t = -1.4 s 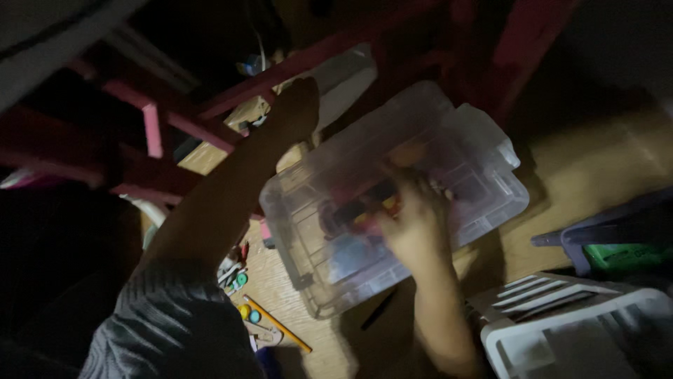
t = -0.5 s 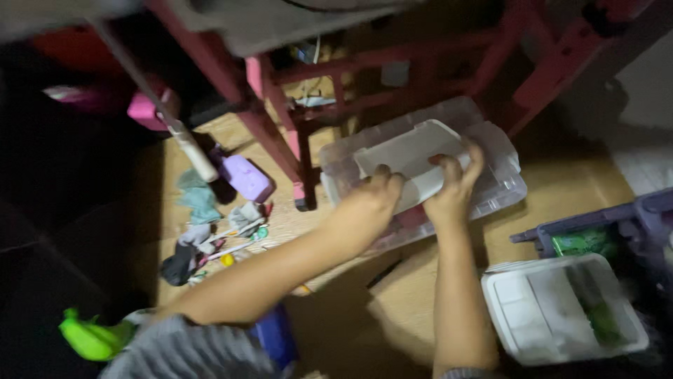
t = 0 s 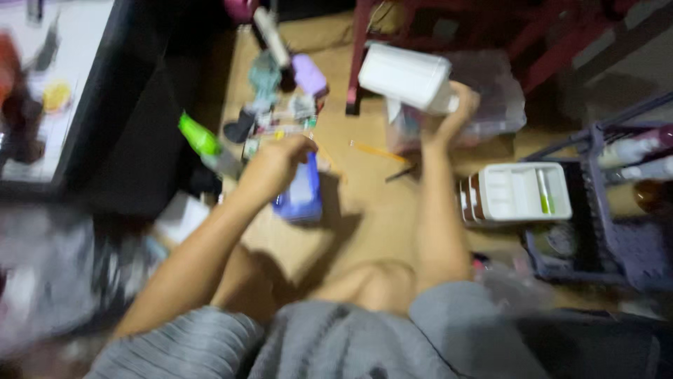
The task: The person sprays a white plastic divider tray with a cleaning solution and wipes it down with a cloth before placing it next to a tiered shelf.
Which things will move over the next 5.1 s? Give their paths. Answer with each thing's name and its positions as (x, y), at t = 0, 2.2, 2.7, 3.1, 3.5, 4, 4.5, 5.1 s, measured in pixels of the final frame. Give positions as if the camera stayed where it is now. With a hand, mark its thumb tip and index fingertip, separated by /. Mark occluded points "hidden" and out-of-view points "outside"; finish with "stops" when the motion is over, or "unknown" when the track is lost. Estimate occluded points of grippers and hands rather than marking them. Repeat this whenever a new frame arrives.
white plastic divider tray: (406, 78) hidden (112, 247) (126, 230) (160, 220) (185, 220) (190, 220) (184, 221)
spray bottle with green trigger: (213, 153) (213, 153) (213, 153) (213, 153) (213, 179) (201, 273) (203, 283) (197, 284)
right hand: (429, 98)/(447, 89) (195, 222)/(201, 211) (244, 197)/(263, 176) (236, 187)/(254, 156) (231, 165)/(245, 151) (224, 243)/(219, 227) (228, 249)/(224, 230) (223, 254)/(220, 236)

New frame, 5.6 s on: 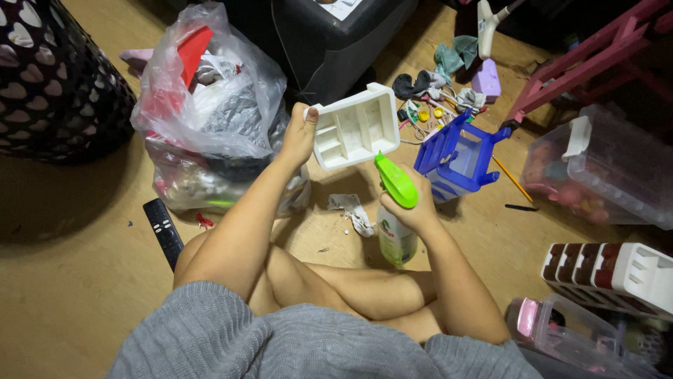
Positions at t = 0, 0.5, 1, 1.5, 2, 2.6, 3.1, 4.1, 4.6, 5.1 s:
white plastic divider tray: (354, 130) (359, 131) (356, 128) (356, 128) (357, 130) (355, 133) (327, 122) (278, 105) (283, 105) (286, 111)
spray bottle with green trigger: (397, 219) (376, 216) (382, 227) (399, 222) (403, 214) (394, 195) (394, 162) (315, 146) (206, 125) (206, 125)
white cleaning wipes: hidden hidden hidden hidden hidden hidden hidden outside outside (218, 56)
left hand: (314, 110)/(313, 116) (322, 114)/(318, 122) (319, 112)/(315, 121) (318, 111)/(315, 119) (318, 112)/(316, 120) (315, 112)/(315, 122) (274, 102)/(281, 120) (226, 85)/(241, 108) (232, 80)/(243, 98) (232, 82)/(244, 97)
right hand: (383, 195)/(384, 175) (360, 196)/(362, 173) (360, 206)/(363, 177) (376, 194)/(384, 170) (387, 176)/(397, 161) (391, 168)/(400, 146) (394, 144)/(410, 138) outside outside (236, 62)/(246, 54)

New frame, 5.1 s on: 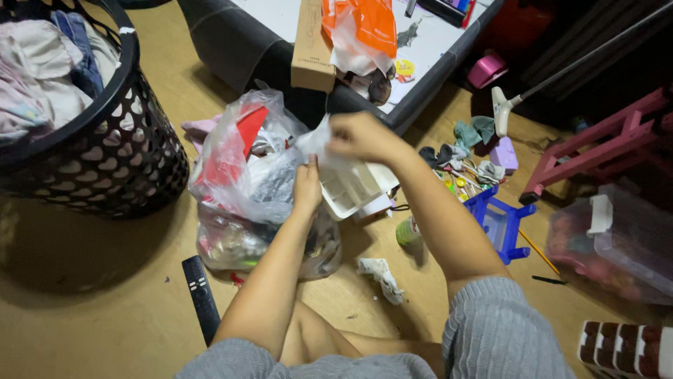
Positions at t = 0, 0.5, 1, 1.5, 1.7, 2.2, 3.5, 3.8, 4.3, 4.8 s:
white plastic divider tray: (355, 183) (357, 186) (360, 185) (358, 188) (365, 187) (382, 186) (406, 210) (407, 219) stops
white cleaning wipes: (318, 142) (344, 114) (337, 117) (342, 110) (328, 115) (557, 199) (436, 195) (438, 198) (439, 199) (431, 213)
left hand: (312, 158)/(315, 170) (317, 164)/(320, 175) (320, 161)/(319, 175) (319, 164)/(322, 179) (322, 164)/(324, 179) (335, 155)/(354, 167) (374, 174)/(368, 185) (383, 181)/(375, 186) (390, 191)/(378, 192) (385, 185)/(374, 189)
right hand: (333, 147)/(340, 140) (357, 76)/(356, 76) (348, 104)/(346, 102) (346, 123)/(345, 119) (345, 123)/(344, 120) (605, 212)/(628, 194) (462, 227)/(463, 213) (459, 226)/(451, 210) (437, 220)/(436, 211) (420, 240)/(425, 229)

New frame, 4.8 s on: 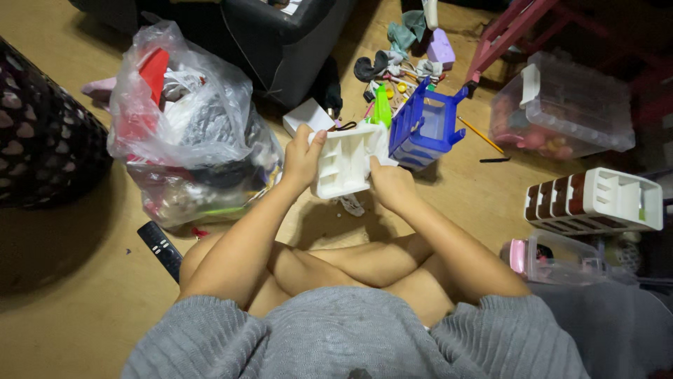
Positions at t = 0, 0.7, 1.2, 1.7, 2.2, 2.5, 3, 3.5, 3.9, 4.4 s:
white plastic divider tray: (350, 161) (344, 161) (340, 153) (336, 156) (331, 158) (331, 168) (333, 165) (341, 154) (339, 156) (333, 172)
white cleaning wipes: (379, 149) (373, 169) (390, 134) (363, 123) (356, 153) (356, 169) (369, 172) (414, 133) (380, 138) (363, 170)
left hand: (322, 133)/(314, 140) (312, 129)/(304, 139) (301, 122)/(305, 134) (301, 128)/(300, 135) (294, 124)/(294, 133) (306, 130)/(301, 137) (304, 128)/(300, 133) (300, 117)/(301, 131) (307, 120)/(304, 131) (320, 131)/(312, 138)
right hand: (374, 179)/(377, 166) (380, 171)/(371, 164) (403, 134)/(400, 122) (360, 147)/(365, 128) (354, 179)/(354, 154) (348, 192)/(348, 181) (385, 175)/(375, 163) (412, 158)/(415, 150) (366, 173)/(366, 174) (358, 199)/(360, 199)

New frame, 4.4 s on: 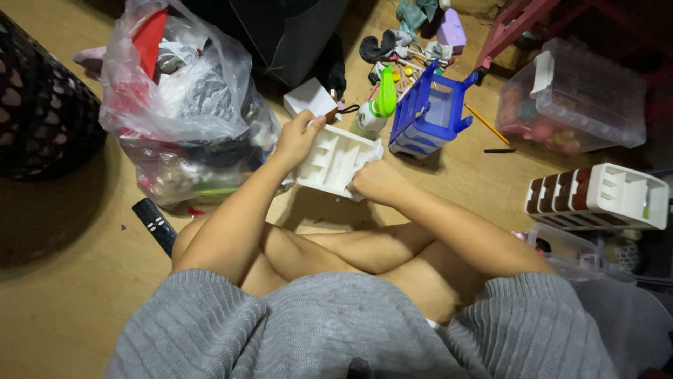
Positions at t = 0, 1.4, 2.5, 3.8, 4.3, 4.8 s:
white plastic divider tray: (335, 161) (336, 151) (347, 157) (344, 157) (347, 148) (342, 142)
white cleaning wipes: (367, 160) (341, 150) (350, 163) (350, 158) (350, 183) (338, 164)
left hand: (323, 118)/(316, 125) (310, 113)/(306, 121) (327, 118)/(317, 124) (327, 119)/(315, 126) (327, 111)/(314, 115) (312, 106)/(303, 111)
right hand: (360, 190)/(362, 190) (343, 149)/(336, 143) (357, 180)/(362, 177) (354, 156)/(357, 153) (351, 179)/(355, 176) (344, 153)/(343, 161)

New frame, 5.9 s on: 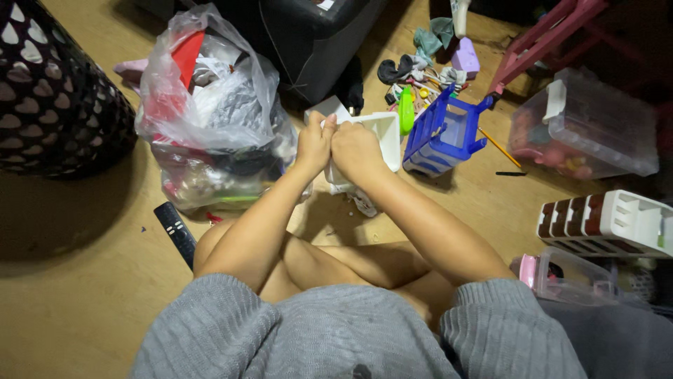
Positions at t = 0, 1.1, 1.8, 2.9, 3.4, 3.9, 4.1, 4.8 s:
white plastic divider tray: (365, 149) (377, 126) (373, 128) (364, 148) (366, 149) (361, 135) (363, 136) (360, 146)
white cleaning wipes: (332, 130) (342, 127) (343, 134) (384, 119) (342, 135) (369, 113) (354, 144) (335, 139)
right hand: (341, 142)/(345, 140) (341, 131)/(340, 124) (344, 134)/(344, 126) (386, 117)/(382, 114) (352, 146)/(351, 137) (369, 123)/(364, 116) (360, 154)/(355, 138) (342, 160)/(337, 147)

